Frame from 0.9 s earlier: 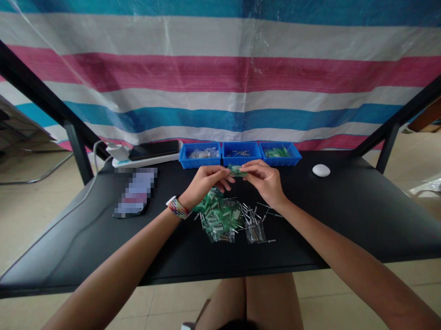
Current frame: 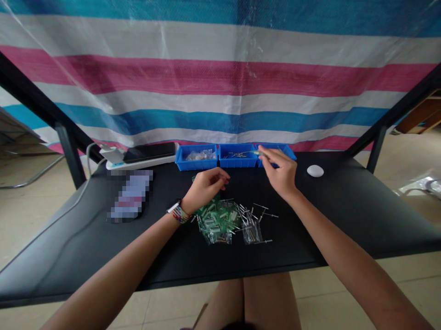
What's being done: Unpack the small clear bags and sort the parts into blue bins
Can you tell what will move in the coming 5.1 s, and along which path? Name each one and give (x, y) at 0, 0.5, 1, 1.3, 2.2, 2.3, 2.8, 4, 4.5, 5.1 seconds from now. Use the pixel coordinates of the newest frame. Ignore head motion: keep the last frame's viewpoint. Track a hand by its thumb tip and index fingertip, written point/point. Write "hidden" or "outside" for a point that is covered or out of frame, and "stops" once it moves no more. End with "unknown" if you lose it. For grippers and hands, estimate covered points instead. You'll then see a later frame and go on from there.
thin silver rivet: hidden hidden hidden hidden hidden hidden (231, 179) (233, 178) (234, 176) (239, 170)
left hand: (227, 180)/(230, 180) (227, 182)/(231, 182) (232, 201)/(240, 198) (227, 193)/(237, 191) (229, 189)/(233, 190) (229, 191)/(232, 191) (230, 178)/(230, 179) (230, 176)/(228, 180) (230, 178)/(228, 180) (227, 183)/(229, 182)
right hand: (264, 156)/(257, 148) (269, 158)/(265, 151) (254, 169)/(245, 164) (246, 176)/(237, 176) (235, 191)/(235, 195) (236, 190)/(235, 194) (234, 182)/(232, 180) (236, 179)/(241, 175) (240, 175)/(241, 174) (244, 170)/(248, 171)

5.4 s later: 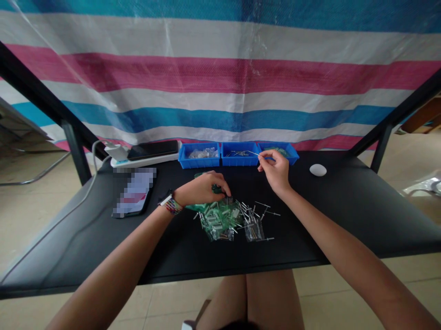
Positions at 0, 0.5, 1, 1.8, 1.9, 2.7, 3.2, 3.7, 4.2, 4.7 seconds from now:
left hand: (224, 195)/(232, 198) (225, 197)/(228, 201) (226, 182)/(228, 182) (230, 175)/(228, 177) (229, 176)/(228, 177) (231, 176)/(229, 177) (230, 171)/(228, 176) (232, 176)/(229, 177) (231, 177)/(229, 176) (229, 196)/(236, 197)
right hand: (258, 156)/(260, 157) (257, 162)/(253, 160) (239, 179)/(241, 185) (239, 176)/(241, 180) (239, 176)/(242, 181) (241, 174)/(242, 177) (240, 175)/(242, 177) (240, 175)/(241, 175) (241, 174)/(245, 175) (257, 158)/(255, 153)

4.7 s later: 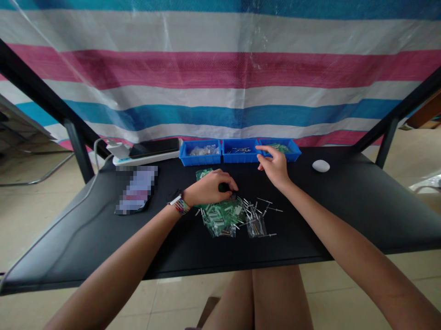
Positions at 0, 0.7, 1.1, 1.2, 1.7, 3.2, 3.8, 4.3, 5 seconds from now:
small clear bag of metal parts: hidden (232, 178) (234, 174) (234, 174) (232, 177) (236, 171) (236, 170) (234, 171) (216, 150)
left hand: (231, 193)/(238, 193) (230, 171)/(228, 172) (234, 170)/(232, 170) (235, 171)/(231, 172) (232, 171)/(229, 174) (232, 164)/(231, 179) (234, 170)/(232, 176) (230, 162)/(230, 181) (214, 152)/(213, 159)
right hand: (258, 155)/(256, 149) (243, 171)/(242, 170) (237, 176)/(240, 177) (237, 176)/(240, 176) (234, 178)/(237, 177) (240, 172)/(241, 171) (243, 170)/(242, 164) (241, 173)/(240, 174) (245, 176)/(235, 171)

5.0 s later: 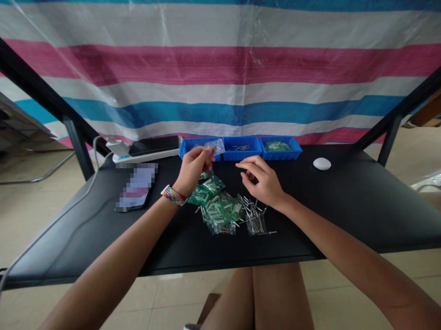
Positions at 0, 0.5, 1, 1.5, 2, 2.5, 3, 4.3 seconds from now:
small clear bag of green wall plugs: (214, 185) (214, 185) (214, 185) (214, 183) (228, 179) (237, 168) (237, 162) (235, 168)
left hand: (214, 149)/(213, 157) (218, 173)/(222, 174) (217, 182)/(219, 183) (215, 186)/(220, 187) (227, 174)/(228, 174) (235, 168)/(230, 164) (237, 168)/(229, 172) (229, 159)/(230, 179)
right hand: (245, 174)/(235, 168) (237, 183)/(230, 185) (238, 183)/(231, 186) (239, 183)/(231, 186) (237, 178)/(236, 173) (237, 172)/(240, 170) (239, 171)/(243, 169) (248, 166)/(243, 166)

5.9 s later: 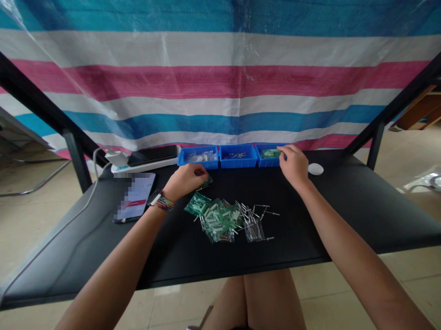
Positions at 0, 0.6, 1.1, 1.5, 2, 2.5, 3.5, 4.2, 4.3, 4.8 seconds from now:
small clear bag of green wall plugs: (205, 181) (207, 179) (204, 173) (228, 181) (229, 178) (233, 175) (230, 176) (234, 175) (235, 173) (233, 177)
left hand: (207, 177)/(208, 178) (214, 186)/(210, 177) (207, 174)/(207, 166) (230, 178)/(229, 169) (233, 184)/(229, 182) (233, 186)/(233, 180) (228, 169)/(231, 183) (234, 179)/(230, 186) (232, 176)/(228, 188) (231, 177)/(228, 181)
right hand: (283, 153)/(275, 148) (274, 159)/(266, 151) (256, 168)/(246, 164) (232, 183)/(232, 183) (231, 185)/(234, 182) (233, 182)/(235, 179) (240, 178)/(236, 178) (235, 178)/(238, 178) (237, 177)/(239, 176) (243, 178)/(233, 173)

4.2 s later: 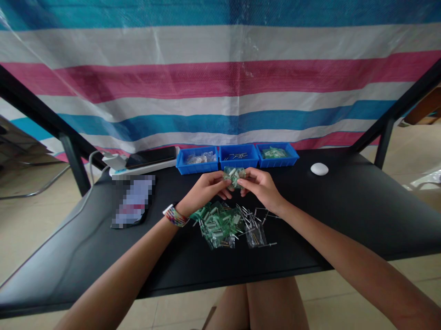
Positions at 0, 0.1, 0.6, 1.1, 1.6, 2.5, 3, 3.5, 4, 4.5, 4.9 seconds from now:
small clear bag of green wall plugs: (234, 178) (236, 175) (233, 180) (235, 179) (275, 149) stops
small clear bag of green wall plugs: (199, 214) (199, 214) (199, 214) (199, 214) (199, 214) (199, 214) (197, 211) (191, 206) (208, 157) (232, 155) (229, 163)
left hand: (235, 181)/(231, 188) (233, 179)/(229, 191) (231, 180)/(228, 184) (234, 181)/(229, 184) (225, 182)/(225, 184) (201, 198)/(202, 195) (197, 203)/(197, 200) (187, 203)/(186, 203) (207, 172)/(200, 169) (231, 171)/(224, 171) (228, 178)/(224, 177)
right hand: (236, 181)/(239, 180) (238, 180)/(240, 179) (244, 180)/(234, 176) (235, 182)/(235, 179) (276, 150)/(273, 147) (280, 153)/(281, 148) (278, 154)/(278, 147) (276, 154)/(274, 147) (254, 168)/(249, 166) (243, 170)/(249, 174) (239, 174)/(245, 177)

